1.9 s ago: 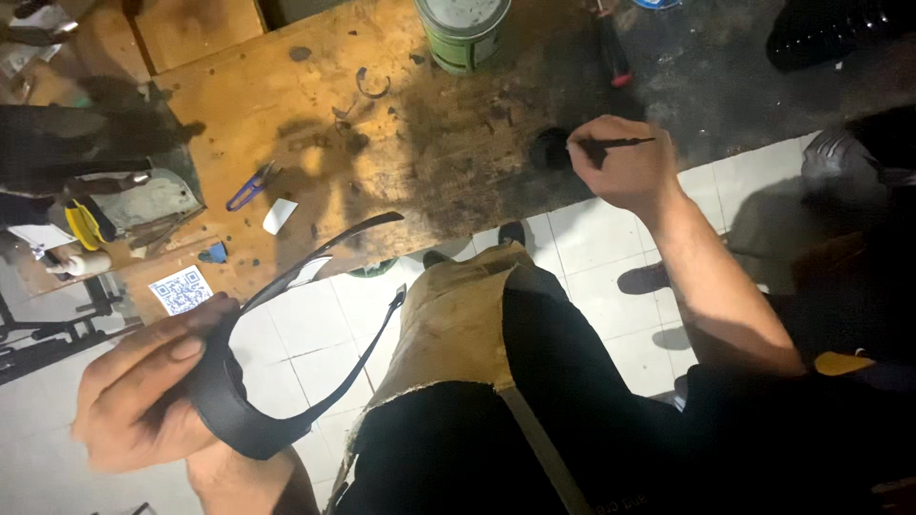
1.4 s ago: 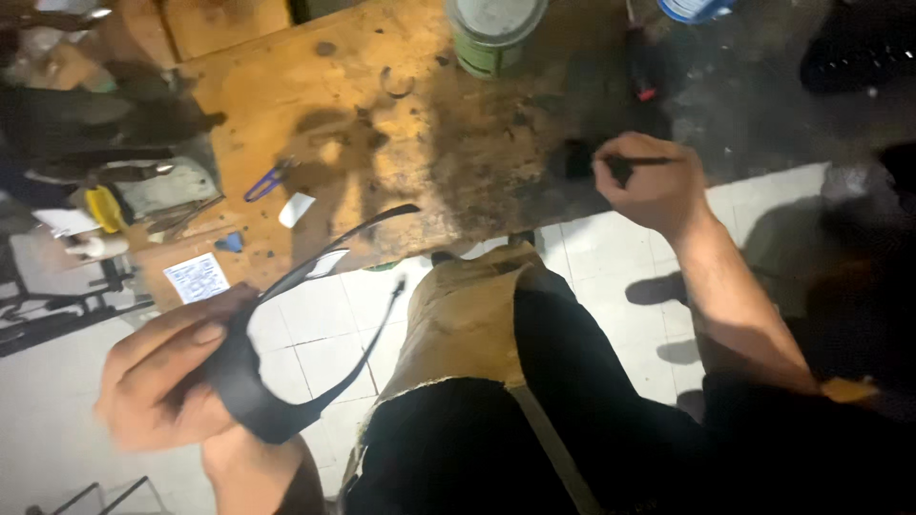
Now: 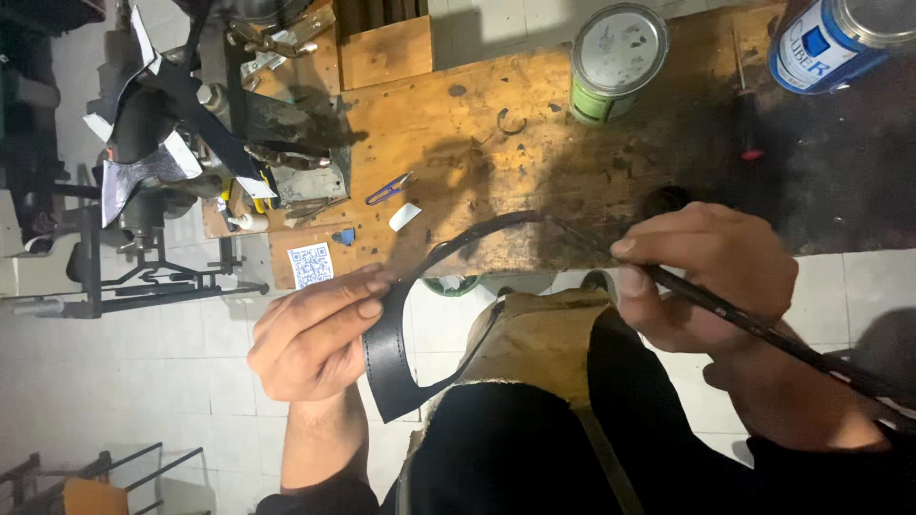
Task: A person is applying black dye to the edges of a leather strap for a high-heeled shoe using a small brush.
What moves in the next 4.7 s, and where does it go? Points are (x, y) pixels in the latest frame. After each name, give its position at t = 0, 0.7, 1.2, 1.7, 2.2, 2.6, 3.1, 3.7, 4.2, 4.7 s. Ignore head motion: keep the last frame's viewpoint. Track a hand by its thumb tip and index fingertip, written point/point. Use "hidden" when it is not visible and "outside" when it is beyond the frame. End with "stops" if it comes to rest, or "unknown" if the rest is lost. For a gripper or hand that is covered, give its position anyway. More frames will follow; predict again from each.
black leather shoe strap: (392, 308) (399, 310) (409, 309) (411, 313) (416, 319) (423, 320) (423, 319) (429, 320) (428, 317) (434, 314)
long black paintbrush: (716, 305) (714, 341) (727, 351) (743, 357) (745, 340) (745, 359) (761, 343) (765, 324) (775, 320) (719, 351)
left hand: (375, 310)/(373, 306) (384, 309)/(381, 308) (391, 312)/(392, 308) (396, 322)/(393, 315) (396, 329)/(398, 320) (401, 347)/(404, 325) (398, 338)/(404, 323) (403, 347)/(412, 326) (410, 339)/(409, 325) (405, 352)/(419, 321)
right hand: (621, 266)/(620, 251) (617, 290)/(615, 272) (626, 307)/(618, 288) (648, 314)/(646, 298) (651, 296)/(647, 280) (637, 297)/(633, 282) (651, 301)/(648, 282) (667, 278)/(663, 268) (679, 274)/(681, 263) (631, 314)/(626, 302)

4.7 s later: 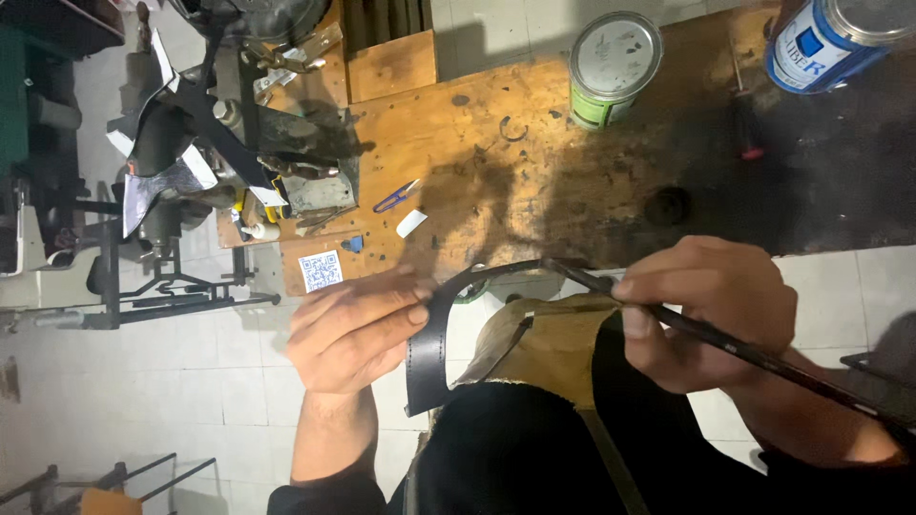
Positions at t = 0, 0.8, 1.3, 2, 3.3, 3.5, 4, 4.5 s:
black leather shoe strap: (437, 308) (455, 306) (461, 308) (422, 311) (329, 291) (338, 285) (350, 278) (350, 265)
long black paintbrush: (716, 339) (688, 363) (666, 373) (756, 315) (770, 228) (743, 210) (741, 202) (723, 344)
left hand: (409, 343)/(422, 314) (435, 324)/(440, 314) (437, 327)/(443, 316) (409, 312)/(409, 312) (344, 293)/(339, 292) (352, 290)/(340, 283) (363, 280)/(350, 275) (361, 270)/(351, 262)
right hand: (628, 305)/(623, 293) (578, 324)/(569, 305) (569, 340)/(557, 316) (645, 264)/(640, 249) (719, 222)/(717, 212) (700, 207)/(697, 203) (699, 198)/(697, 195) (764, 372)/(704, 319)

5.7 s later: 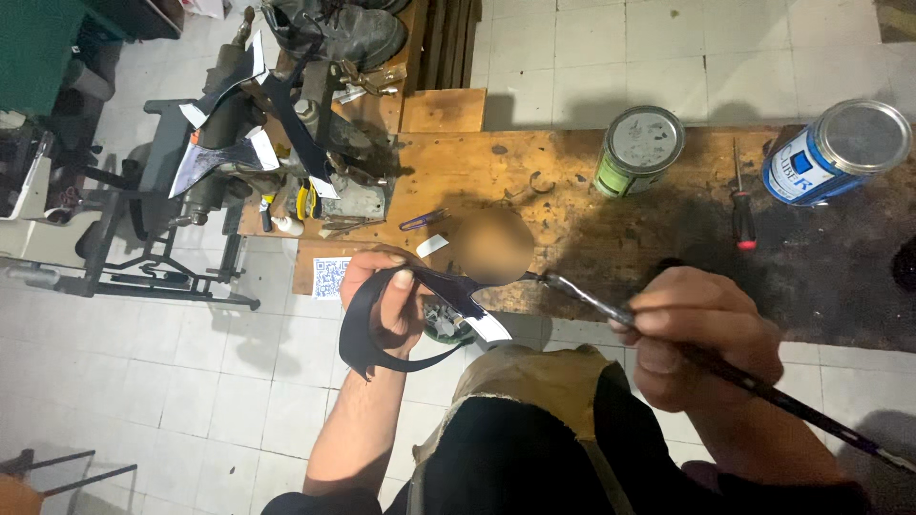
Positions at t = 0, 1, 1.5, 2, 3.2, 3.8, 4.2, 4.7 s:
black leather shoe strap: (395, 267) (399, 266) (404, 265) (404, 264) (409, 239) (423, 238) (417, 231) (413, 229)
long black paintbrush: (716, 366) (718, 353) (724, 361) (721, 346) (801, 312) (704, 284) (705, 288) (804, 302)
left hand: (407, 273)/(395, 265) (411, 271)/(401, 264) (416, 269)/(404, 261) (416, 269)/(404, 262) (414, 248)/(409, 255) (425, 250)/(417, 256) (423, 245)/(417, 247) (413, 243)/(405, 247)
right hand: (649, 337)/(650, 322) (649, 306)/(651, 304) (655, 337)/(672, 322) (653, 306)/(657, 296) (750, 291)/(745, 285) (689, 281)/(681, 279) (689, 275)/(689, 278) (740, 283)/(740, 275)

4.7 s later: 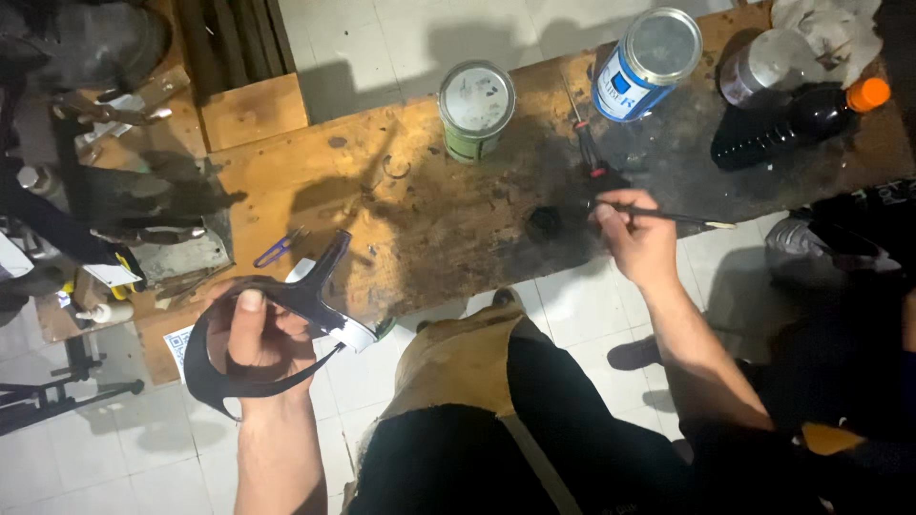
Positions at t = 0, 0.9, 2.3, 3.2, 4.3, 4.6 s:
black leather shoe strap: (246, 283) (288, 271) (290, 282) (292, 273) stops
long black paintbrush: (654, 215) (659, 293) (538, 353) (584, 344) (599, 317) (602, 301)
left hand: (253, 299)/(244, 309) (300, 279)/(295, 292) (297, 290)/(291, 277) (311, 292)/(303, 290) (298, 292)/(287, 292) (301, 291)/(290, 291)
right hand: (600, 213)/(598, 206) (598, 266)/(602, 267) (462, 333)/(459, 322) (484, 314)/(486, 300) (509, 298)/(504, 281) (521, 279)/(518, 263)

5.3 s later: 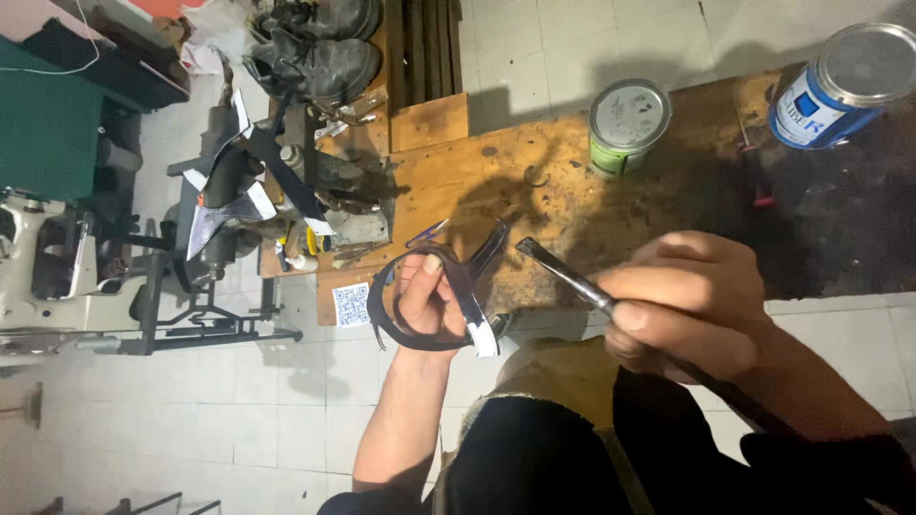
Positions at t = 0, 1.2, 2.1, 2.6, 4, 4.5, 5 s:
black leather shoe strap: (428, 250) (430, 251) (427, 262) (434, 266) (454, 305) stops
long black paintbrush: (673, 360) (636, 368) (667, 356) (672, 360) (663, 303) (652, 315) (674, 332)
left hand: (440, 260)/(446, 239) (439, 264)/(433, 262) (435, 269)/(433, 262) (442, 275)/(431, 264) (461, 303)/(452, 297) (464, 306)/(457, 298) (460, 310)/(451, 298)
right hand: (615, 336)/(633, 313) (564, 330)/(556, 318) (579, 333)/(573, 319) (586, 327)/(585, 316) (563, 292)/(567, 281) (553, 301)/(553, 297) (576, 301)/(577, 296)

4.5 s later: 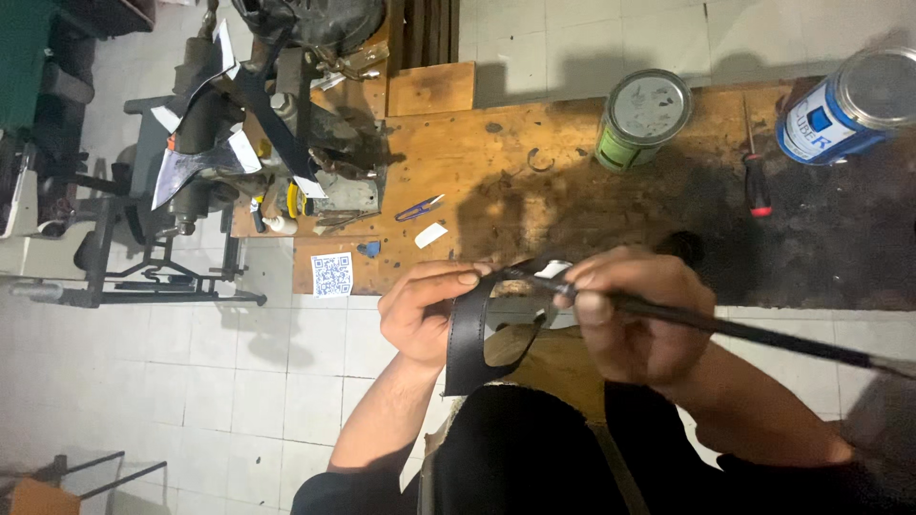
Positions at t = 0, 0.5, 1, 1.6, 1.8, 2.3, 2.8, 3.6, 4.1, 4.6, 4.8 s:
black leather shoe strap: (478, 289) (474, 286) (430, 267) (415, 245) (399, 251) (375, 273) (389, 264) (412, 223) (424, 228) (431, 238) (434, 239)
long black paintbrush: (694, 320) (706, 338) (763, 332) (698, 328) (719, 311) (830, 287) (738, 249) (912, 274) (753, 354) (701, 345) (703, 357)
left hand: (483, 292)/(474, 282) (478, 295)/(467, 281) (447, 267)/(425, 262) (424, 251)/(414, 247) (411, 258)/(421, 270) (374, 276)/(369, 261) (392, 265)/(387, 259) (424, 229)/(413, 236) (431, 239)/(423, 225) (436, 244)/(427, 231) (441, 244)/(429, 231)
right hand: (587, 296)/(585, 291) (604, 296)/(602, 291) (699, 289)/(697, 285) (619, 288)/(601, 269) (658, 291)/(653, 282) (759, 269)/(761, 263) (707, 248)/(710, 249) (816, 237)/(791, 235) (722, 340)/(712, 333) (629, 334)/(617, 309) (623, 345)/(612, 319)

